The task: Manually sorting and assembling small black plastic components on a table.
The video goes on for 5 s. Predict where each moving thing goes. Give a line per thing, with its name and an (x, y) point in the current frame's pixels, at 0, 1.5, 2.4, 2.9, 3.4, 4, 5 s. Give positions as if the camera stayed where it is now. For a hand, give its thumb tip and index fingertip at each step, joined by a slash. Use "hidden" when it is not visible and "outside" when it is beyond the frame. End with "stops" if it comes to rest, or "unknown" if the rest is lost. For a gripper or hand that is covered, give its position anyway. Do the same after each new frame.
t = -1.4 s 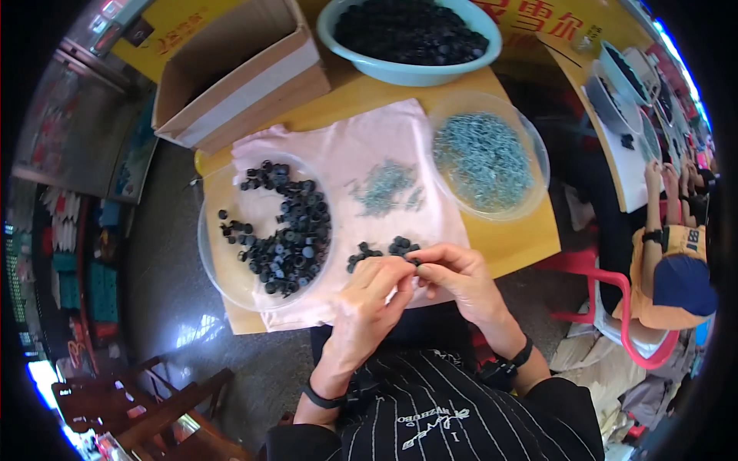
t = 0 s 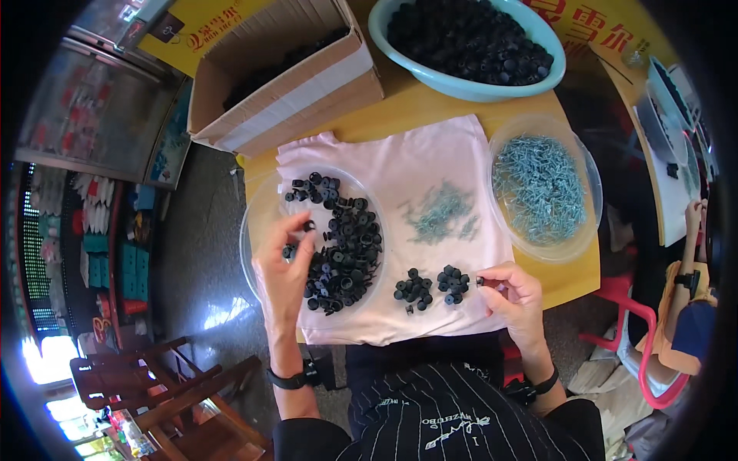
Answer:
small black plastic insert: (480, 281) (474, 295) (459, 299) (460, 300) (471, 306) (469, 297) (533, 89)
round black plastic cap: (309, 226) (447, 303) (440, 295) (455, 303) (465, 309) (466, 299) (532, 90)
left hand: (308, 237)/(306, 220) (439, 313)/(439, 290) (432, 304)/(434, 281) (445, 309)/(445, 288) (455, 318)/(454, 298) (457, 309)/(451, 293) (364, 280)/(359, 258)
right hand: (485, 291)/(480, 275) (487, 300)/(471, 284) (465, 309)/(466, 290) (474, 320)/(476, 300) (482, 319)/(484, 301) (477, 312)/(485, 293) (528, 110)/(532, 91)

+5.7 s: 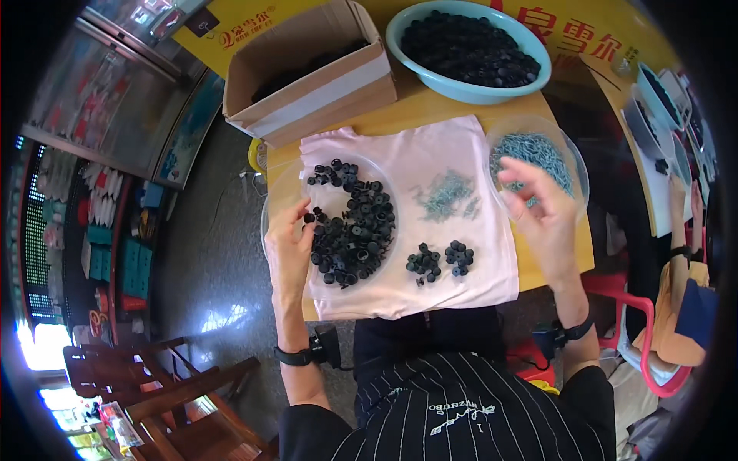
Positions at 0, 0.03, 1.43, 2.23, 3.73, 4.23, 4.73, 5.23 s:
round black plastic cap: (309, 218) (311, 217) (444, 232) stops
small black plastic insert: hidden hidden hidden (492, 272) (502, 271) (487, 282) (486, 288) (506, 274)
small black plastic insert: hidden hidden hidden (487, 286) (492, 260) stops
left hand: (314, 225)/(311, 203) (316, 224)/(312, 200) (309, 217)/(314, 204) (482, 279)/(487, 263) (471, 257)/(473, 242) (473, 285)/(471, 275) (471, 298)/(476, 286) (435, 242)/(438, 222)
right hand: (513, 190)/(515, 154) (506, 203)/(509, 167) (489, 265)/(484, 254) (502, 281)/(500, 264) (509, 279)/(501, 266) (500, 288)/(486, 274) (497, 293)/(485, 280) (511, 283)/(505, 270)

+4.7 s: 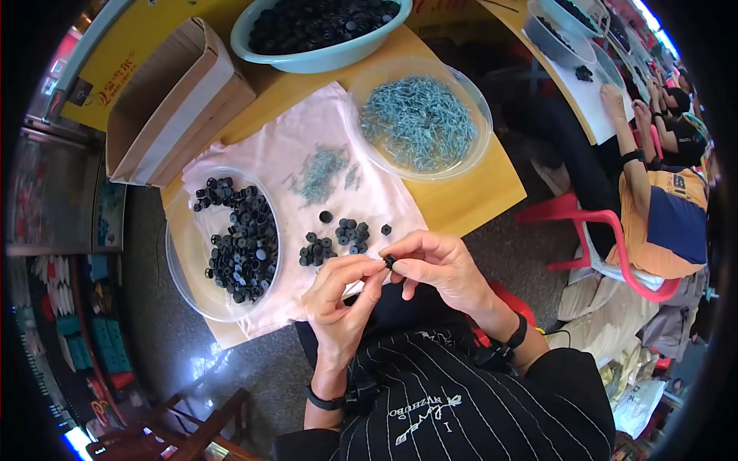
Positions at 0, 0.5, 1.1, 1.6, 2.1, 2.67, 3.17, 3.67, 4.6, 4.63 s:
round black plastic cap: (325, 217) (325, 217) (347, 239) (370, 263) (364, 265) (353, 255) (358, 253) (365, 256) (373, 241) (373, 241)
small black plastic insert: (389, 262) (412, 238) (374, 264) (394, 255) (386, 252) (368, 251) (360, 251) (366, 253) (373, 239) (373, 239)
left hand: (378, 277)/(375, 263) (325, 229)/(319, 208) (364, 259)/(354, 232) (369, 276)/(362, 254) (363, 277)/(351, 256) (352, 271)/(334, 253) (357, 268)/(343, 255) (363, 270)/(355, 259) (372, 259)/(359, 250) (372, 259)/(360, 249)
right hand: (403, 264)/(385, 253) (420, 246)/(411, 234) (387, 268)/(378, 250) (410, 260)/(391, 245) (397, 262)/(386, 245) (377, 264)/(378, 246) (382, 266)/(371, 239) (389, 268)/(379, 240) (386, 253)/(379, 225) (385, 252)/(378, 224)

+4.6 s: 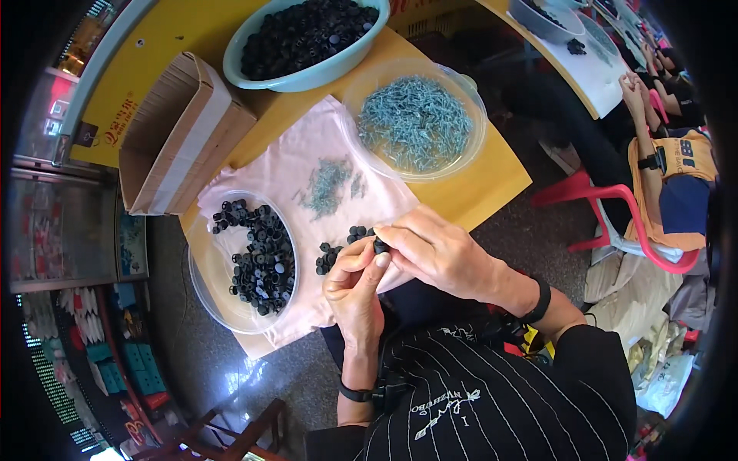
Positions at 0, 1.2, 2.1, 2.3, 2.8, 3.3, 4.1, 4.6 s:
round black plastic cap: (381, 245) (383, 210) hidden hidden hidden hidden hidden hidden
small black plastic insert: (382, 243) (382, 209) hidden hidden hidden hidden hidden hidden
small black plastic insert: (393, 232) (393, 232) (393, 232) (390, 241) (403, 234) (402, 234) (407, 243) (405, 275)
tiny metal spring: hidden hidden hidden hidden hidden hidden (398, 250) (399, 275)
left hand: (384, 262)/(370, 254) (375, 263)/(349, 234) (393, 244)/(389, 230) (391, 253)/(383, 240) (355, 216)/(352, 201) (347, 207)/(346, 199) (391, 260)/(389, 255) (395, 285)/(394, 279)
right hand: (394, 255)/(384, 229) (391, 221)/(389, 200) (379, 157)/(382, 148) (405, 232)/(401, 233) (409, 244)/(401, 233) (411, 243)/(404, 231) (421, 244)/(401, 234) (416, 276)/(400, 266)

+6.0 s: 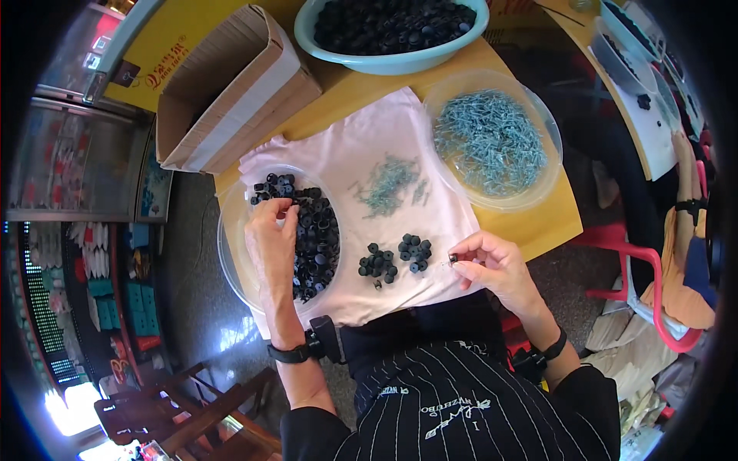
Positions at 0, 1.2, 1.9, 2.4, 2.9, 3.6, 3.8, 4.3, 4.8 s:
small black plastic insert: (453, 258) (429, 307) (412, 270) (414, 269) (418, 270) (427, 273) (432, 269) (436, 263) (442, 261)
round black plastic cap: (293, 202) (416, 283) (392, 272) (399, 271) (416, 275) (429, 280) (435, 276) (439, 270) (445, 268)
tiny metal spring: (447, 262) (427, 319) (411, 276) hidden hidden hidden hidden hidden hidden
left hand: (292, 209)/(289, 205) (414, 297)/(402, 268) (380, 279)/(384, 258) (393, 278)/(389, 256) (408, 287)/(400, 263) (420, 289)/(414, 271) (430, 292)/(423, 271) (434, 283)/(425, 266) (439, 278)/(431, 267)
right hand: (461, 266)/(454, 253) (441, 324)/(438, 311) (430, 287)/(427, 266) (430, 285)/(427, 266) (438, 287)/(440, 271) (450, 291)/(450, 270) (454, 284)/(453, 266) (450, 279)/(451, 256) (456, 278)/(459, 258)

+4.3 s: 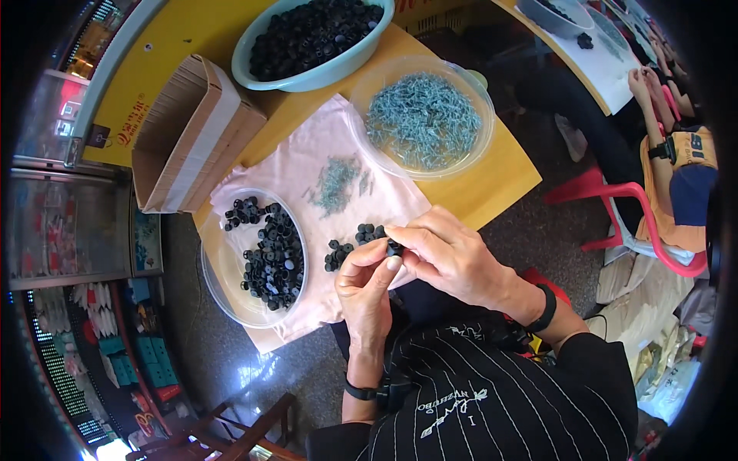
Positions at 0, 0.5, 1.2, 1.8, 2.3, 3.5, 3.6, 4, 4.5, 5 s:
round black plastic cap: (393, 249) (401, 247) (389, 233) hidden hidden hidden hidden hidden hidden hidden
left hand: (394, 264)/(380, 249) (400, 259)/(389, 250) (383, 249)/(379, 239) (349, 264)/(352, 253) (399, 274)/(403, 259) (534, 309)/(520, 283) (527, 313)/(519, 279) (408, 304)/(414, 281) (253, 278)/(254, 269) (267, 236)/(261, 228)
right hand: (407, 256)/(396, 231) (413, 254)/(406, 232) (404, 244)/(396, 224) (317, 52)/(320, 31) (388, 54)/(378, 45) (427, 105)/(420, 89) (463, 75)/(448, 60) (515, 66)/(501, 56) (398, 213)/(385, 208) (403, 212)/(388, 205)

